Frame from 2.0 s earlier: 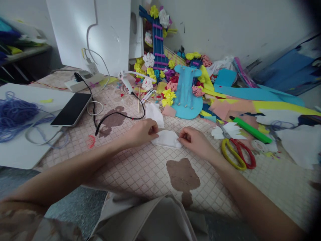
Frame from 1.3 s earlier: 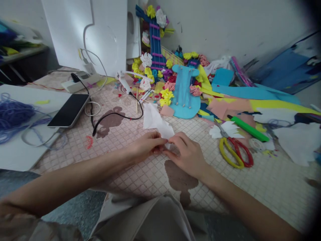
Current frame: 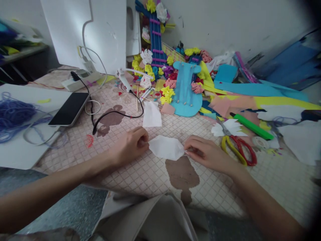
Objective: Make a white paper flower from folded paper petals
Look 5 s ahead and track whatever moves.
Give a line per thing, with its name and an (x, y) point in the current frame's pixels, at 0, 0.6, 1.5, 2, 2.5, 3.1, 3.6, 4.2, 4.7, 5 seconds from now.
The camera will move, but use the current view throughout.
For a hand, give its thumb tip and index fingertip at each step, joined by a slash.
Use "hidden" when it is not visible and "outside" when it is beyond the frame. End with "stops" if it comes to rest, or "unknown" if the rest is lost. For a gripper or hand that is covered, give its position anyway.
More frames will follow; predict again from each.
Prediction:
left hand: (144, 145)/(146, 143) (155, 145)/(156, 145) (154, 148)/(156, 149) (155, 147)/(156, 150) (155, 147)/(154, 149) (157, 146)/(154, 148) (156, 146)/(155, 146) (163, 150)/(158, 146) (154, 145)/(155, 144) (156, 147)/(156, 147)
right hand: (190, 152)/(186, 153) (184, 153)/(181, 156) (184, 155)/(180, 155) (182, 155)/(180, 157) (182, 154)/(182, 157) (181, 153)/(182, 156) (181, 154)/(180, 153) (173, 152)/(178, 154) (180, 155)/(178, 155) (179, 154)/(177, 156)

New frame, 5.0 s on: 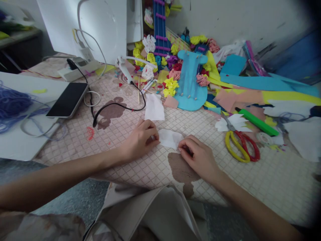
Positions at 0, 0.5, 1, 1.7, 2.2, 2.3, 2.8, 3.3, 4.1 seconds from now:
left hand: (158, 140)/(158, 141) (156, 139)/(158, 136) (156, 139)/(156, 133) (157, 140)/(161, 139) (157, 140)/(163, 137) (157, 140)/(162, 137) (157, 140)/(164, 139) (156, 140)/(164, 135) (159, 133)/(164, 133)
right hand: (182, 149)/(180, 150) (184, 148)/(184, 142) (184, 144)/(180, 143) (185, 144)/(179, 141) (185, 148)/(178, 143) (185, 148)/(178, 144) (183, 147)/(177, 144) (185, 141)/(179, 142) (186, 142)/(180, 141)

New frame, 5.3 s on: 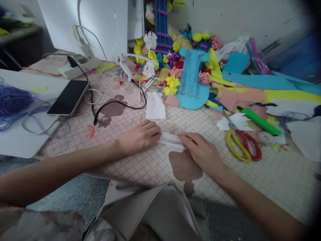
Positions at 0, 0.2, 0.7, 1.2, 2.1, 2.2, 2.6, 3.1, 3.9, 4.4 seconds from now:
left hand: (160, 139)/(158, 139) (160, 139)/(158, 139) (158, 136)/(162, 137) (164, 141)/(161, 139) (160, 138)/(164, 133) (160, 138)/(167, 134) (159, 139)/(164, 136) (161, 143)/(163, 136) (160, 138)/(160, 140) (162, 138)/(163, 140)
right hand: (189, 144)/(179, 136) (190, 144)/(174, 136) (195, 145)/(182, 138) (184, 145)/(183, 147) (184, 150)/(177, 146) (185, 150)/(177, 145) (186, 150)/(178, 146) (185, 151)/(178, 146) (186, 145)/(186, 148) (185, 145)/(182, 145)

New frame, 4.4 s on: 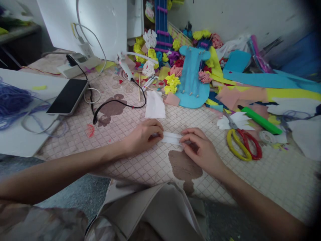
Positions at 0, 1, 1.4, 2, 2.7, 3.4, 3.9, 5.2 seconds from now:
right hand: (185, 144)/(181, 144) (184, 149)/(177, 144) (187, 147)/(177, 144) (186, 145)/(185, 142) (186, 144)/(186, 147) (185, 146)/(182, 145) (185, 147)/(179, 145) (183, 136)/(183, 139)

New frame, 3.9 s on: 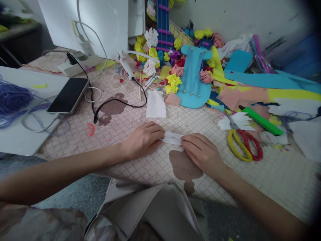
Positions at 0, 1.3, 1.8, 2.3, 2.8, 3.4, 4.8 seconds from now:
white paper piece: (173, 138) (173, 136) (172, 135) (173, 136) (176, 133) (190, 124) (190, 121)
left hand: (163, 141)/(164, 140) (165, 132)/(163, 134) (164, 130)/(159, 132) (163, 130)/(163, 131) (169, 130)/(168, 126) (183, 127)/(180, 130) (184, 129)/(185, 127)
right hand: (186, 148)/(180, 146) (184, 137)/(184, 140) (185, 136)/(186, 139) (184, 136)/(185, 137) (185, 134)/(183, 130) (183, 127)/(183, 125) (194, 117)/(196, 122)

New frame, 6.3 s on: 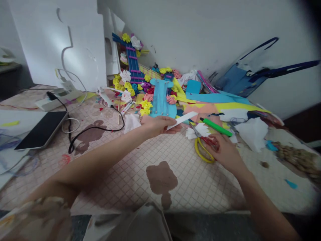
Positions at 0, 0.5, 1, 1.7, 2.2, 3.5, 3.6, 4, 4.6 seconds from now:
white paper piece: (183, 119) (198, 127) (197, 129) (195, 131) hidden hidden hidden hidden hidden
white paper piece: (132, 123) (132, 123) (132, 123) (132, 123) (132, 123) (148, 143) stops
red and yellow scissors: (205, 145) (203, 144) (222, 145) (206, 146) stops
left hand: (177, 123)/(180, 125) (192, 130)/(191, 132) (197, 129)/(188, 134) (186, 134)/(186, 134) (149, 133)/(150, 135) (143, 157)/(145, 159) (144, 158)/(146, 160) (141, 158)/(144, 159) (142, 157)/(144, 155)
right hand: (204, 144)/(207, 138) (205, 148)/(207, 140) (221, 151)/(227, 142) (209, 150)/(209, 142) (166, 144)/(164, 140) (158, 161)/(152, 155) (158, 160)/(152, 159) (158, 158)/(154, 159) (156, 156)/(153, 157)

